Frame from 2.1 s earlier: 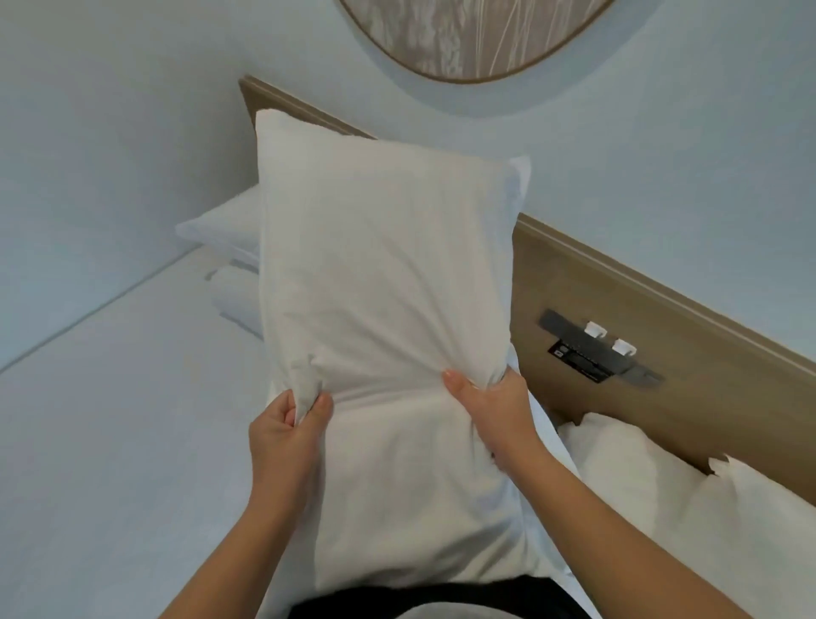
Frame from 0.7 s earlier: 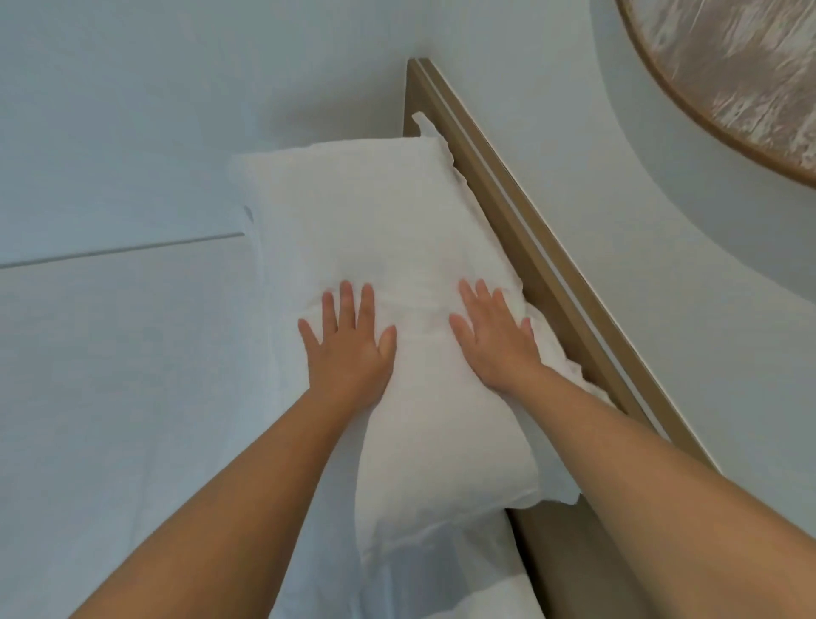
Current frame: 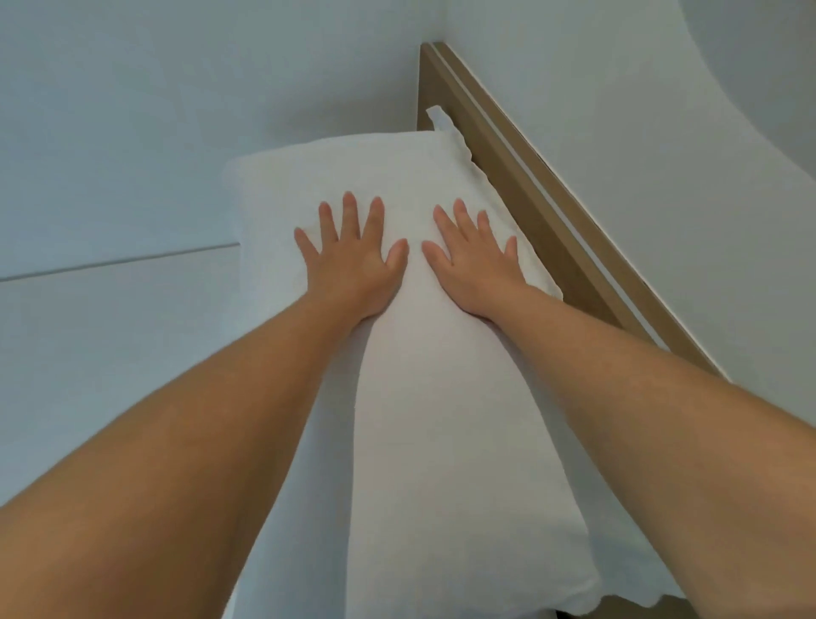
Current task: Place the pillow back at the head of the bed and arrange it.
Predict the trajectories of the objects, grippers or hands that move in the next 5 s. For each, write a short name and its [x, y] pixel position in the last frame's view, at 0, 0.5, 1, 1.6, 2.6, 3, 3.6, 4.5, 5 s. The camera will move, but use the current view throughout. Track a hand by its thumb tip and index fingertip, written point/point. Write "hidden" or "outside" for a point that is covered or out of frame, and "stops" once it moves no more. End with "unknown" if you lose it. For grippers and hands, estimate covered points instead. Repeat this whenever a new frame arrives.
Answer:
white pillow: [414, 345] [402, 357] [322, 405] stops
left hand: [398, 239]/[373, 198] [410, 302]/[384, 260] [294, 521]/[297, 365] unknown
right hand: [427, 239]/[440, 202] [429, 301]/[442, 266] outside/[690, 559] unknown

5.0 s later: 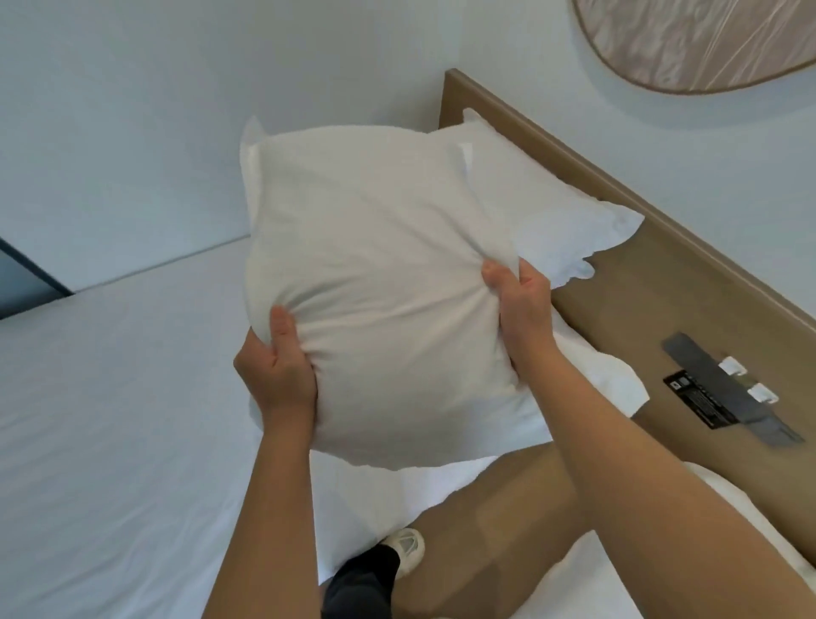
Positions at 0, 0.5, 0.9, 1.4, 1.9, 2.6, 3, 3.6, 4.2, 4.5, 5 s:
white pillow: [389, 294] [362, 329] stops
white pillow: outside outside outside outside outside outside outside outside [765, 438] [658, 219] [366, 196]
left hand: [271, 309]/[287, 318] [367, 356]/[334, 334] [563, 395]/[549, 356] outside outside [805, 611]/outside outside outside [686, 289]/[671, 320] [545, 85]/[513, 152] [251, 125]/[259, 163]
right hand: [485, 264]/[474, 262] [495, 350]/[519, 324] [693, 490]/[739, 484] outside outside outside outside outside outside outside [463, 146]/[459, 175]

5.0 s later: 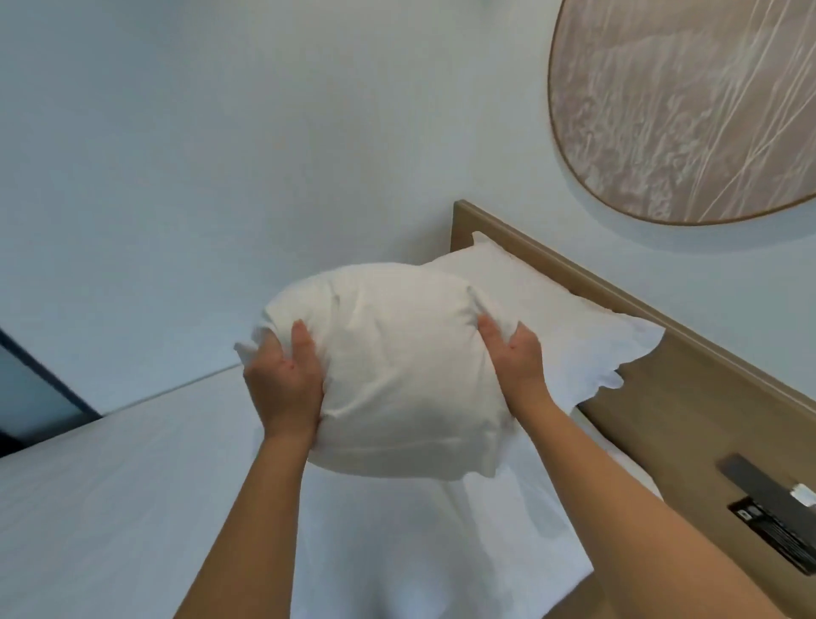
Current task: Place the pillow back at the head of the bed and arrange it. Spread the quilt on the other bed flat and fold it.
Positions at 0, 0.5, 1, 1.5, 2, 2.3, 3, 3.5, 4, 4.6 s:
white pillow: [395, 370] [367, 472] [367, 472] hidden hidden hidden hidden hidden hidden hidden
left hand: [292, 319]/[296, 344] [408, 450]/[375, 422] outside/[728, 571] outside outside outside outside outside outside outside
right hand: [484, 315]/[482, 339] [545, 461]/[565, 439] outside outside outside outside outside outside outside outside

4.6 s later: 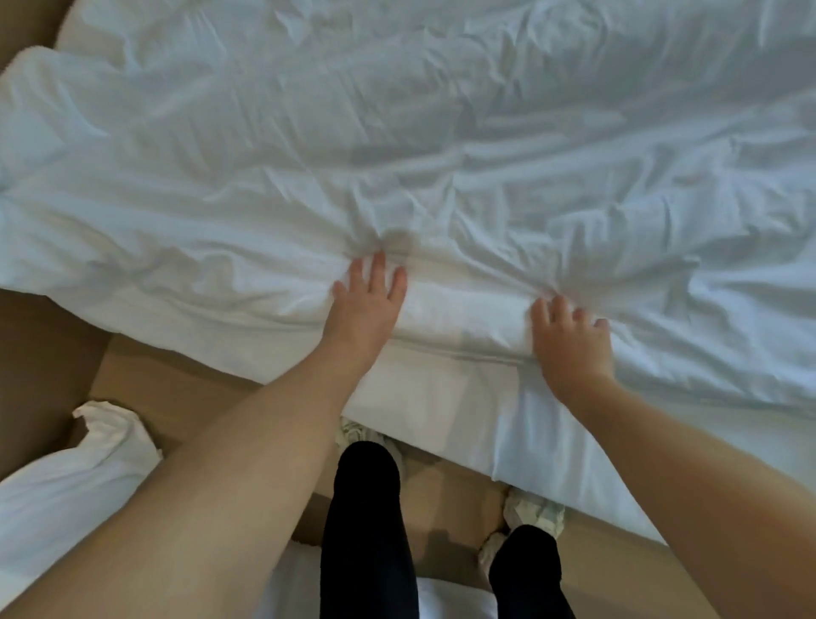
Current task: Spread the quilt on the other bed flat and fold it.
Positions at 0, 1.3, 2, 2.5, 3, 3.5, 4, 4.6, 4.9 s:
white quilt: [472, 166] [718, 274] outside outside outside outside outside outside outside
left hand: [361, 316]/[394, 262] [623, 429]/[643, 404] [732, 531]/[754, 476] outside outside outside outside outside outside
right hand: [559, 349]/[550, 310] [788, 433]/[766, 419] outside outside outside outside outside outside outside

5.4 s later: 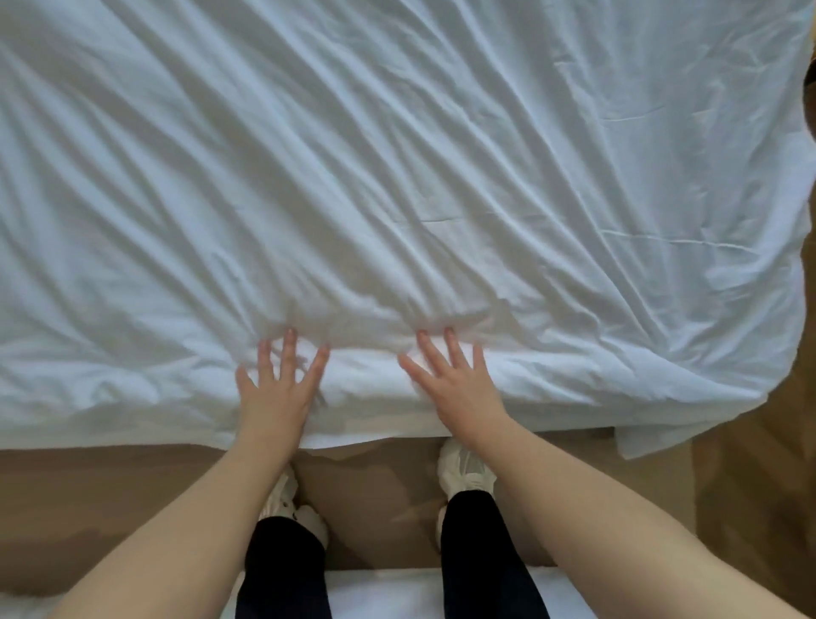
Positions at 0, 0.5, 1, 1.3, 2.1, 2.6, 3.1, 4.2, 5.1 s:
white quilt: [383, 191] [134, 153] [50, 202] outside outside outside outside outside outside
left hand: [275, 431]/[321, 349] [107, 470]/[157, 385] outside/[45, 491] outside outside outside outside outside outside
right hand: [453, 398]/[407, 349] [306, 439]/[264, 379] [200, 489]/[201, 470] [45, 384]/outside outside outside outside outside outside

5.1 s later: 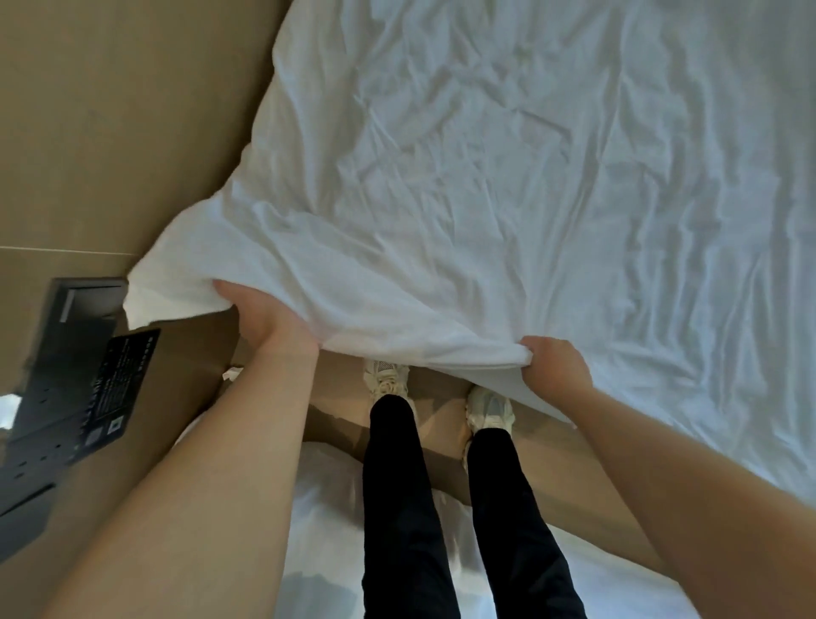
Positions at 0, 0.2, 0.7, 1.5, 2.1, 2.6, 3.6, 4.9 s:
white quilt: [535, 191] [600, 223] outside [566, 128] [583, 189] [584, 168] [588, 124] [566, 124]
left hand: [228, 275]/[259, 281] [169, 371]/[214, 396] outside [426, 178]/[441, 162] [363, 282]/[386, 255] [450, 137]/[454, 130] [408, 143]/[414, 104] [456, 184]/[447, 139]
right hand: [536, 366]/[518, 360] [542, 443]/[541, 456] [754, 181]/[738, 197] [593, 253]/[586, 238] [536, 341]/[539, 317] [626, 266]/[628, 269] [547, 204]/[553, 159] [586, 217]/[609, 186]

